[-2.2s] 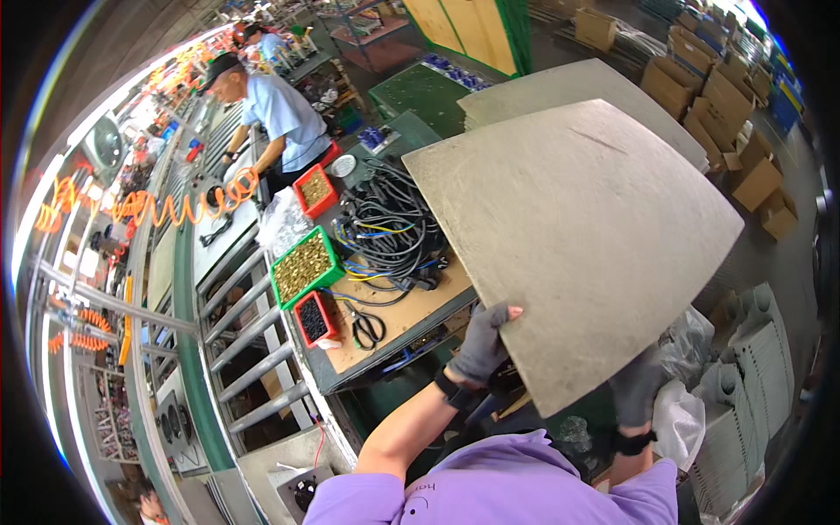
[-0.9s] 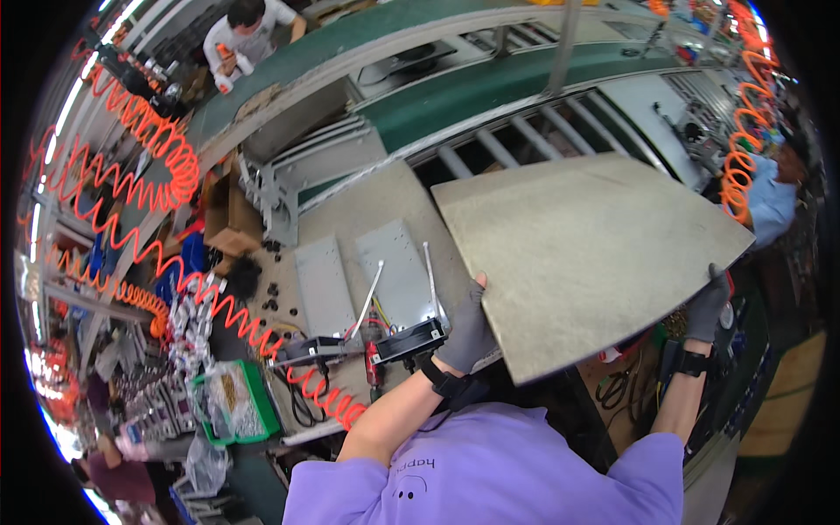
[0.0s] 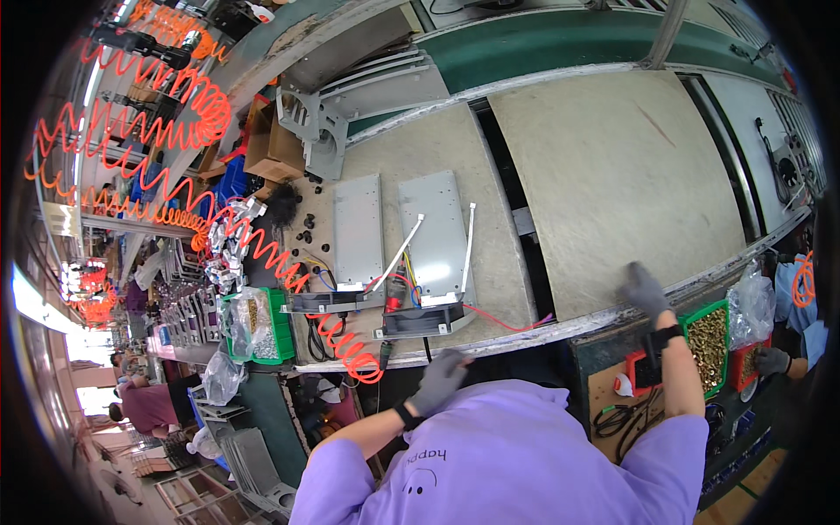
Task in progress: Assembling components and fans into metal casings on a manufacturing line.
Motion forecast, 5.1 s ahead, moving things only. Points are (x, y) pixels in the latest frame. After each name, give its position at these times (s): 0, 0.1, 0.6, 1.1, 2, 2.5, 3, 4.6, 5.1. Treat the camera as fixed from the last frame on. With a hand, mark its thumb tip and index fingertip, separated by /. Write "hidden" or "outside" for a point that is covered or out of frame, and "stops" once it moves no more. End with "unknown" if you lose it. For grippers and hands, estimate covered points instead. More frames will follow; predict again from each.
large gray-beige board: (619, 184) (616, 182) (603, 184) stops
gray metal chassis with fan and power cord: (430, 269) (430, 269) (446, 267) (437, 263) (470, 244) (507, 204) (533, 259) (561, 254) (561, 254)
left hand: (462, 368)/(465, 361) (410, 351)/(410, 349) (431, 292)/(440, 297) (425, 289)/(432, 289) (452, 234)/(459, 219) (514, 229)/(503, 217) (517, 308)/(512, 285) (223, 330)/(226, 326) (221, 329)/(223, 322)
right hand: (623, 283)/(637, 262) (598, 301)/(617, 271) (575, 314)/(595, 273) (506, 369)/(504, 352) (528, 280)/(518, 265) (661, 181)/(667, 179) (586, 266)/(583, 239) (520, 343)/(530, 314) (525, 333)/(527, 312)

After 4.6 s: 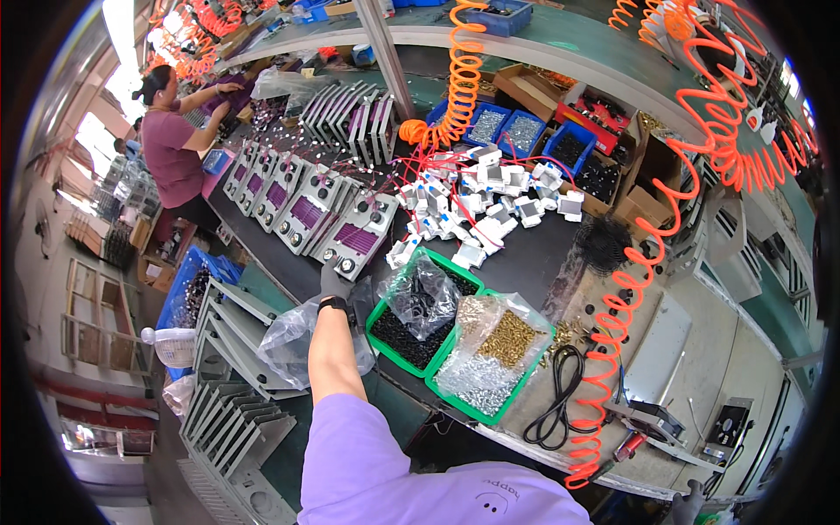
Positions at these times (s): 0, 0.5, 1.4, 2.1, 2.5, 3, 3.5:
gray metal chassis with fan and power cord: (702, 449) (702, 449) (702, 449) (695, 444) (701, 461) (700, 464) (698, 469)
gray and purple control panel: (361, 234) (359, 228) (512, 328) (621, 335) (701, 440) (651, 464) (693, 405)
gray and purple control panel: hidden (362, 235) (513, 337) (514, 318) stops
left hand: (335, 255)/(339, 250) (338, 254)/(347, 249) (466, 337)/(473, 332) (510, 397)/(518, 380) (632, 484)/(644, 448) (601, 495)/(602, 469) (656, 440)/(658, 418)
right hand: (676, 495)/(691, 480) (677, 490)/(686, 478) (648, 492)/(660, 480) (689, 460)/(693, 452) (691, 475)/(693, 471) (690, 477)/(693, 474) (689, 482)/(689, 478)

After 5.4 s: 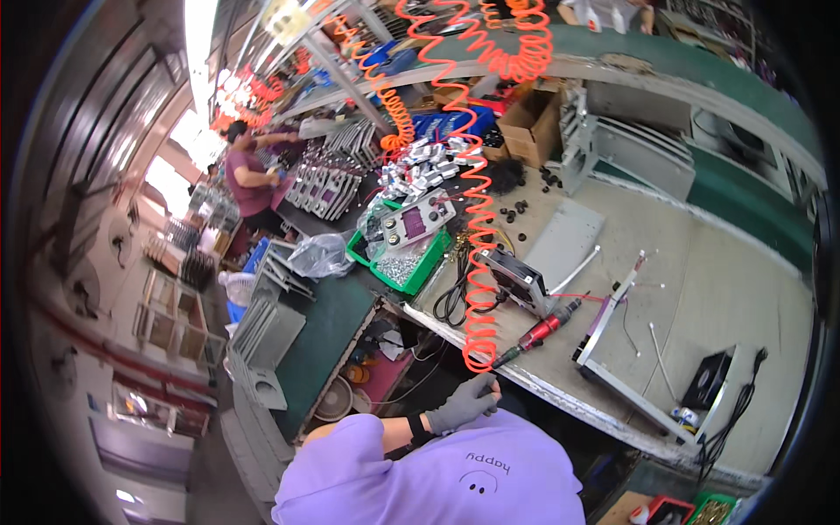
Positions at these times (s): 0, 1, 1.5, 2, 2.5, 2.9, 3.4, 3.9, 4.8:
red pneumatic screwdriver: (538, 333) (538, 333) (578, 343) (503, 380) (490, 457) (496, 444) (491, 441) (497, 432) (536, 400)
left hand: (498, 394)/(496, 390) (506, 370)/(512, 378) (449, 327)/(456, 334) (483, 337)/(487, 345) (527, 290)/(534, 292) (567, 388)/(566, 397) (549, 415)/(540, 416) (547, 372)/(550, 373) (569, 348)/(587, 347)
right hand: (671, 513)/(676, 510) (536, 366)/(563, 352) (578, 341)/(605, 331) (509, 392)/(510, 385) (461, 442)/(484, 443) (480, 429)/(499, 430) (473, 429)/(507, 433) (477, 426)/(506, 428) (517, 403)/(546, 399)

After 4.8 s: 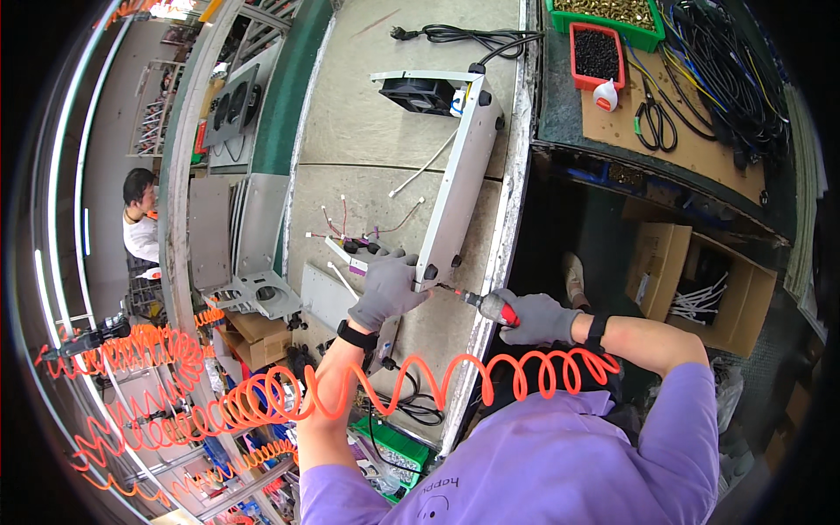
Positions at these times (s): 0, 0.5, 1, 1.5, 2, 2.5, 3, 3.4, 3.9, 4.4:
red pneumatic screwdriver: (501, 311) (508, 304) (508, 305) (502, 307) (500, 300) (500, 303) (537, 310) (536, 305) (541, 312) (525, 342)
left hand: (428, 294)/(423, 271) (429, 294)/(426, 273) (430, 294)/(423, 270) (430, 295)/(425, 274) (428, 295)/(424, 273) (429, 294)/(425, 272) (449, 311)/(437, 299) (530, 341)/(544, 342) (494, 336)/(499, 326) (450, 307)/(461, 302)
right hand: (507, 336)/(501, 295) (512, 330)/(500, 292) (511, 330)/(502, 293) (506, 329)/(501, 292) (510, 320)/(503, 288) (508, 320)/(503, 292) (518, 319)/(520, 299) (518, 303)/(520, 284) (528, 325)/(531, 289) (526, 367)/(521, 325)

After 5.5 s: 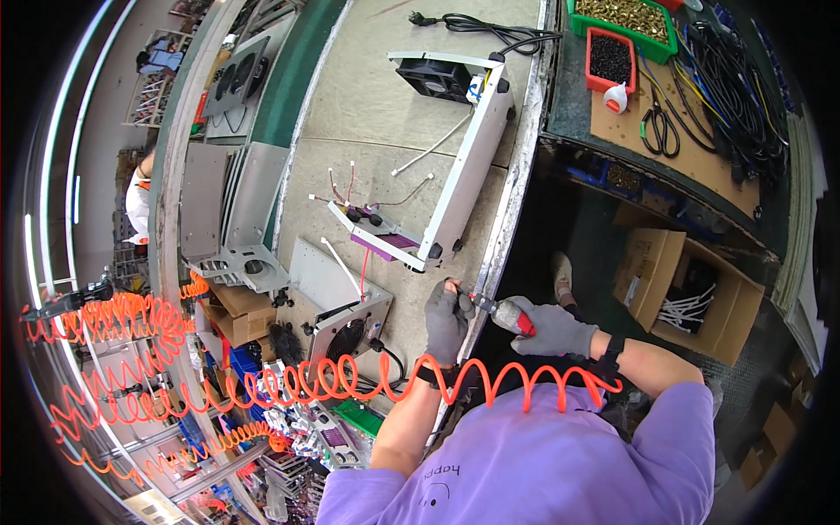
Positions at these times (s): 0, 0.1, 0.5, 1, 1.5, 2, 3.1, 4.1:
red pneumatic screwdriver: (516, 319) (517, 317) (509, 291) (509, 290) (515, 289) (513, 279) (518, 325) (519, 327)
left hand: (447, 282)/(459, 281) (452, 283)/(461, 279) (423, 285)/(404, 265) (430, 276)/(419, 257) (435, 278)/(429, 258) (438, 277)/(428, 256) (460, 285)/(469, 285) (443, 285)/(458, 286)
right hand: (516, 345)/(513, 303) (516, 344)/(512, 305) (514, 314)/(515, 285) (514, 313)/(515, 283) (520, 310)/(521, 283) (521, 297)/(519, 272) (517, 355)/(523, 317) (519, 356)/(521, 315)

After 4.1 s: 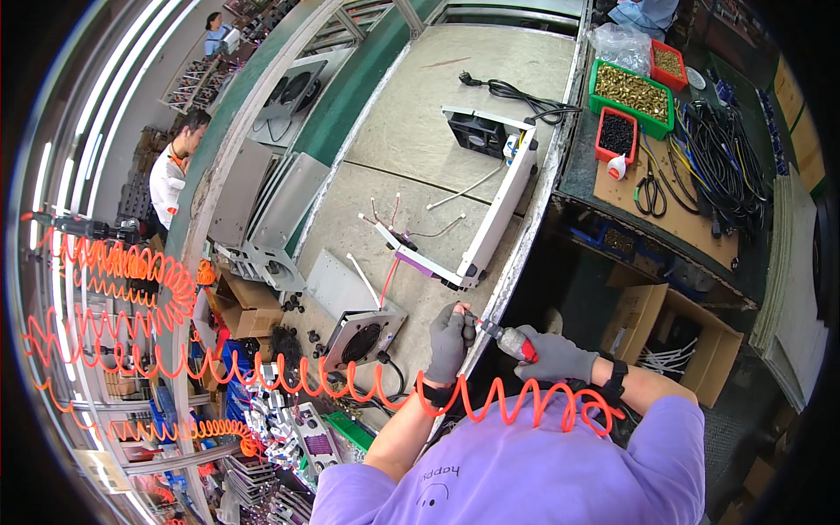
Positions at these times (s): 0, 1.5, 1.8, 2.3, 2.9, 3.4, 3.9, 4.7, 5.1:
gray metal chassis with fan and power cord: (499, 190) (499, 190) (499, 190) (499, 190) (479, 176) (443, 94) (453, 93) (473, 82) (473, 82)
gray and purple control panel: (417, 261) (415, 256) (415, 258) (414, 257) (387, 227) (397, 23) (438, 23) (472, 31) (472, 31)
red pneumatic screwdriver: (520, 346) (515, 317) (514, 316) (497, 270) (452, 186) (525, 92) (540, 134) (489, 273) (479, 350)
left hand: (458, 304)/(471, 307) (452, 290)/(454, 273) (452, 289)/(453, 271) (479, 319)/(489, 315) (476, 235)/(471, 227) (430, 106)/(424, 107) (463, 78)/(451, 76) (449, 297)/(453, 286) (422, 358)/(434, 347)
right hand: (519, 371)/(522, 338) (519, 336)/(520, 309) (518, 337)/(518, 308) (503, 304)/(497, 265) (452, 197)/(439, 188) (511, 85)/(516, 96) (533, 115)/(532, 128) (501, 285)/(488, 279) (486, 371)/(472, 349)

